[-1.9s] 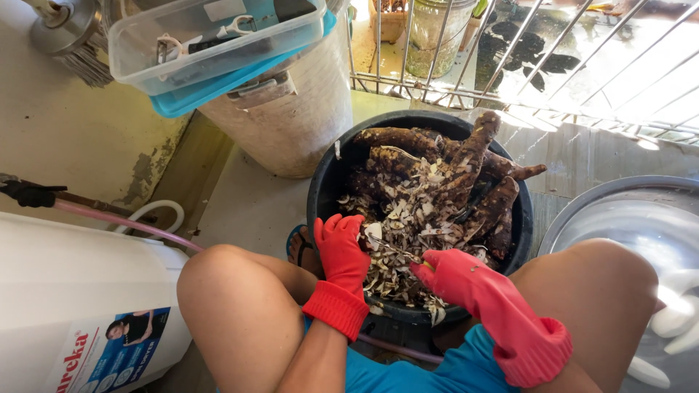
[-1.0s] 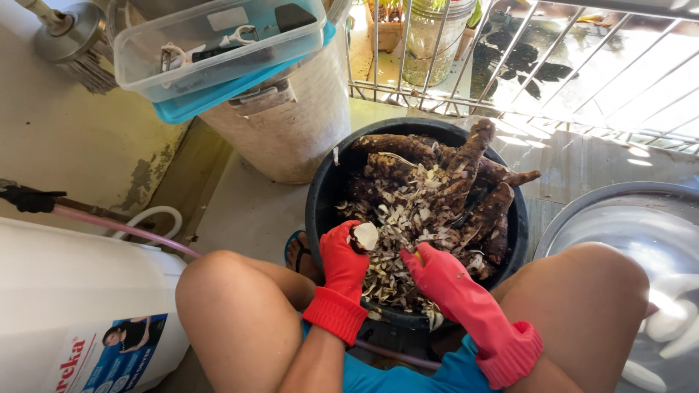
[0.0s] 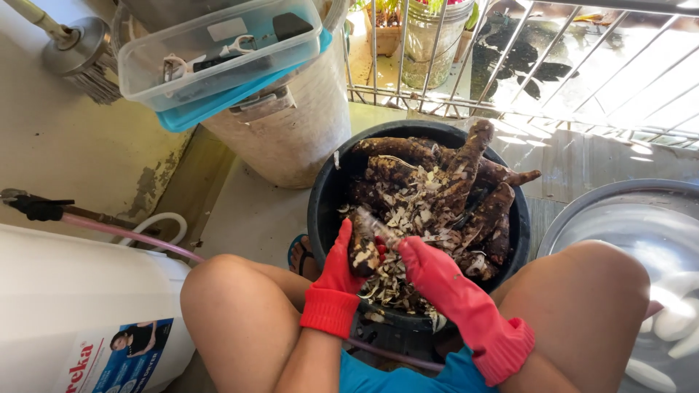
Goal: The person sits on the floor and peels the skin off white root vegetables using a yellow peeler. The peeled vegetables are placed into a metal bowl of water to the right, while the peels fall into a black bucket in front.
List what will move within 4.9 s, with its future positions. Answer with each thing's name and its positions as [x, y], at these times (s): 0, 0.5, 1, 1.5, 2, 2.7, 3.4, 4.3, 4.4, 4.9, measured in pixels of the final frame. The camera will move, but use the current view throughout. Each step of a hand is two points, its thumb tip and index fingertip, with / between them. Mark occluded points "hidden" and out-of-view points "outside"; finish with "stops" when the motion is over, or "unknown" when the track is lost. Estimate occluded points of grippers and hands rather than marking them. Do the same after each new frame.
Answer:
short cassava root piece: [363, 246] [363, 256] [368, 251] [367, 247] [371, 254] [367, 244] [376, 252] [367, 239] [365, 244] [381, 255]
yellow-handled metal peeler: [383, 231] [373, 236] [361, 253] [361, 250] [366, 244] [373, 242] [409, 213] [365, 242] [358, 256] [403, 207]
left hand: [351, 220]/[372, 229] [356, 226]/[383, 244] [364, 253]/[343, 251] [359, 229]/[352, 237] [368, 231]/[386, 240] [350, 218]/[374, 235] [356, 230]/[381, 246] [349, 228]/[376, 236] [345, 228]/[374, 232] [368, 234]/[383, 245]
right hand: [399, 250]/[398, 251] [385, 256]/[398, 263] [381, 262]/[393, 265] [388, 268]/[390, 263] [391, 269]/[401, 273] [394, 261]/[400, 257] [418, 249]/[420, 260] [391, 263]/[401, 266] [386, 272]/[399, 277] [411, 241]/[418, 248]

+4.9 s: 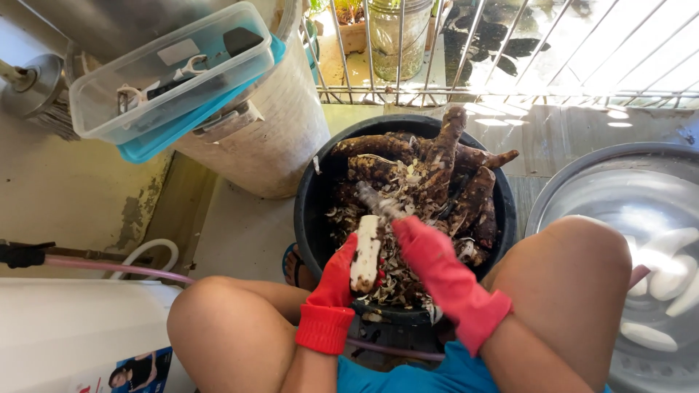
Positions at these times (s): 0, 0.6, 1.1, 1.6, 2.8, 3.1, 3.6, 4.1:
short cassava root piece: [366, 254] [350, 243] [360, 249] [350, 244] [364, 250] [372, 254] [354, 243] [365, 249]
yellow-handled metal peeler: [380, 204] [364, 238] [390, 215] [343, 272] [383, 211] [387, 206] [366, 237] [390, 211]
left hand: [350, 235]/[367, 244] [337, 221]/[352, 234] [342, 229]/[372, 244] [326, 239]/[369, 223] [364, 243]/[361, 230] [379, 261]/[372, 236] [369, 248]/[357, 227] [376, 259]/[367, 231]
right hand: [392, 237]/[401, 242] [380, 259]/[398, 268] [383, 239]/[401, 249] [367, 283]/[383, 283] [387, 244]/[402, 250] [385, 250]/[398, 254] [385, 257]/[398, 259] [398, 230]/[409, 236]

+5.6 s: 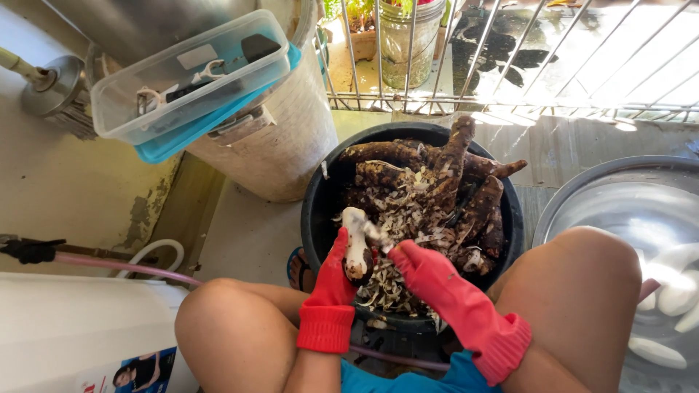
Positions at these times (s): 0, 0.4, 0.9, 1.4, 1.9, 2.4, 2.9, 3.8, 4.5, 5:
short cassava root piece: [356, 247] [357, 247] [372, 260] [343, 239] [349, 251] [364, 249] [359, 251] [353, 249] [355, 255] [361, 255]
yellow-handled metal peeler: [375, 233] [360, 247] [379, 214] [385, 208] [346, 248] [368, 213] [380, 213] [350, 243] [358, 231] [365, 223]
left hand: [363, 243]/[359, 231] [360, 241]/[357, 231] [369, 232]/[365, 223] [340, 251]/[339, 241] [343, 234]/[341, 226] [344, 243]/[341, 236] [355, 240]/[362, 229] [352, 267]/[371, 273] [346, 239]/[363, 241] [349, 239]/[353, 234]
right hand: [392, 252]/[400, 251] [380, 264]/[392, 277] [390, 246]/[404, 254] [397, 228]/[402, 238] [367, 264]/[379, 266] [381, 240]/[389, 248] [387, 239]/[394, 249] [370, 264]/[382, 267] [379, 249]/[384, 255] [377, 252]/[392, 260]

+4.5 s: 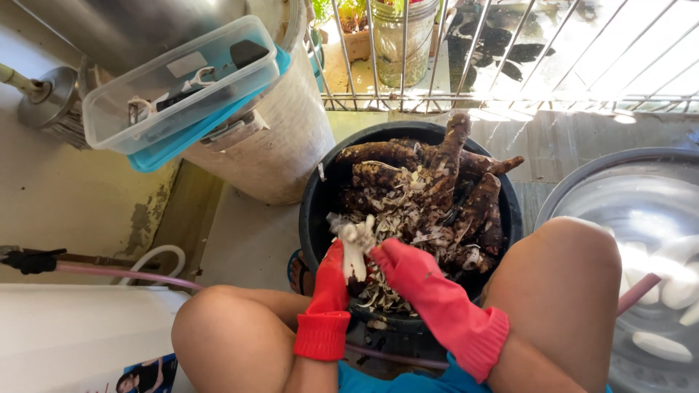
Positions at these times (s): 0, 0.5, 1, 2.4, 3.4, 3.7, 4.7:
yellow-handled metal peeler: [355, 234] [362, 226] [370, 221] [377, 218] [341, 263] [364, 224] [364, 222]
left hand: [344, 241]/[362, 244] [347, 242]/[351, 236] [357, 246]/[355, 239] [379, 263]/[364, 244] [352, 244]/[354, 236] [344, 247]/[351, 240] [354, 244]/[363, 244]
right hand: [377, 252]/[382, 257] [375, 254]/[390, 262] [383, 248]/[392, 251] [379, 245]/[390, 253] [367, 276]/[376, 272] [381, 250]/[392, 257] [379, 247]/[384, 257]

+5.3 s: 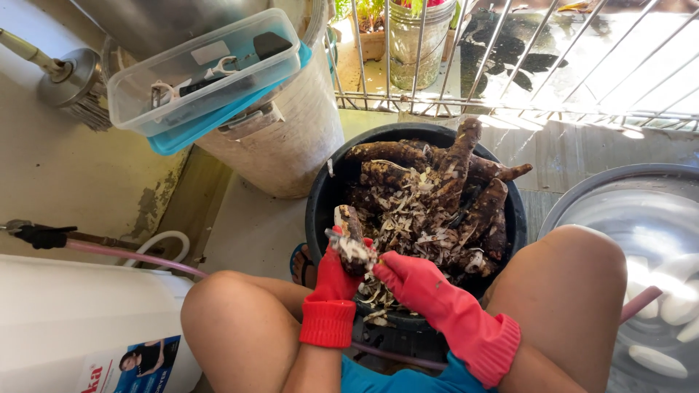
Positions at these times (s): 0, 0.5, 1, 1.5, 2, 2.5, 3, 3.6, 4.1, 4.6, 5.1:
short cassava root piece: [351, 240] [363, 247] [371, 246] [363, 239] [367, 243] [369, 243] [368, 242] [362, 247] [375, 254] [374, 246] [373, 257]
yellow-handled metal peeler: [354, 249] [364, 232] [371, 220] [351, 255] [368, 218] [402, 200] [379, 208] [384, 201] [395, 204] [392, 204] [376, 217]
left hand: [339, 226]/[360, 232] [346, 235]/[373, 243] [360, 236]/[378, 245] [365, 240]/[379, 236] [360, 234]/[360, 227] [360, 235]/[364, 232] [357, 233]/[368, 231] [346, 233]/[377, 248] [365, 238]/[387, 245] [358, 237]/[385, 242] [371, 236]/[379, 238]
right hand: [375, 267]/[385, 271] [381, 254]/[395, 259] [388, 244]/[397, 251] [379, 266]/[388, 266] [388, 249]/[397, 247] [409, 227]/[418, 241] [393, 234]/[398, 248] [395, 232]/[406, 241] [406, 223]/[418, 243] [399, 231]/[400, 250] [386, 243]/[393, 244]

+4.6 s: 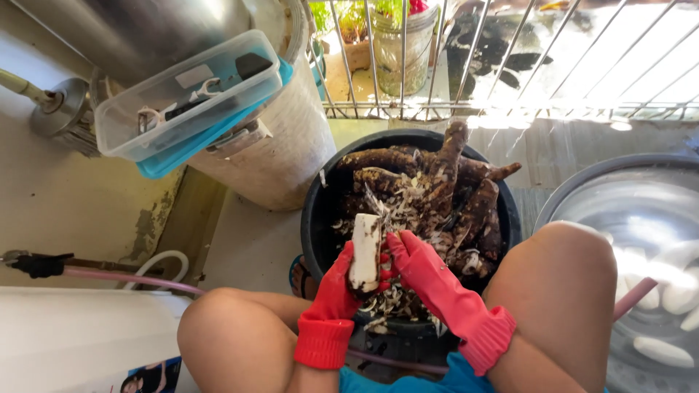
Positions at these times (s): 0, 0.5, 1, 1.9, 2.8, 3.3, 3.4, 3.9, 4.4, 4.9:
short cassava root piece: [366, 253] [366, 264] [367, 269] [355, 266] [369, 268] [364, 266] [363, 265] [360, 260] [354, 255] [358, 260]
yellow-handled metal peeler: [379, 211] [366, 224] [359, 229] [369, 221] [369, 222] [360, 229] [360, 230] [361, 217] [377, 210] [372, 214]
left hand: [349, 246]/[377, 248] [362, 243]/[371, 245] [348, 247]/[362, 256] [332, 234]/[361, 245] [357, 250]/[356, 236] [368, 256]/[357, 237] [374, 262]/[355, 235] [375, 277]/[354, 236] [369, 266]/[347, 234] [381, 276]/[348, 234]
right hand: [388, 237]/[391, 256] [378, 249]/[386, 250] [374, 256]/[378, 266] [383, 249]/[395, 249] [385, 243]/[398, 250] [372, 255]/[385, 258] [372, 257]/[383, 254] [380, 247]/[387, 247] [387, 248]/[402, 249] [393, 251]/[399, 239]

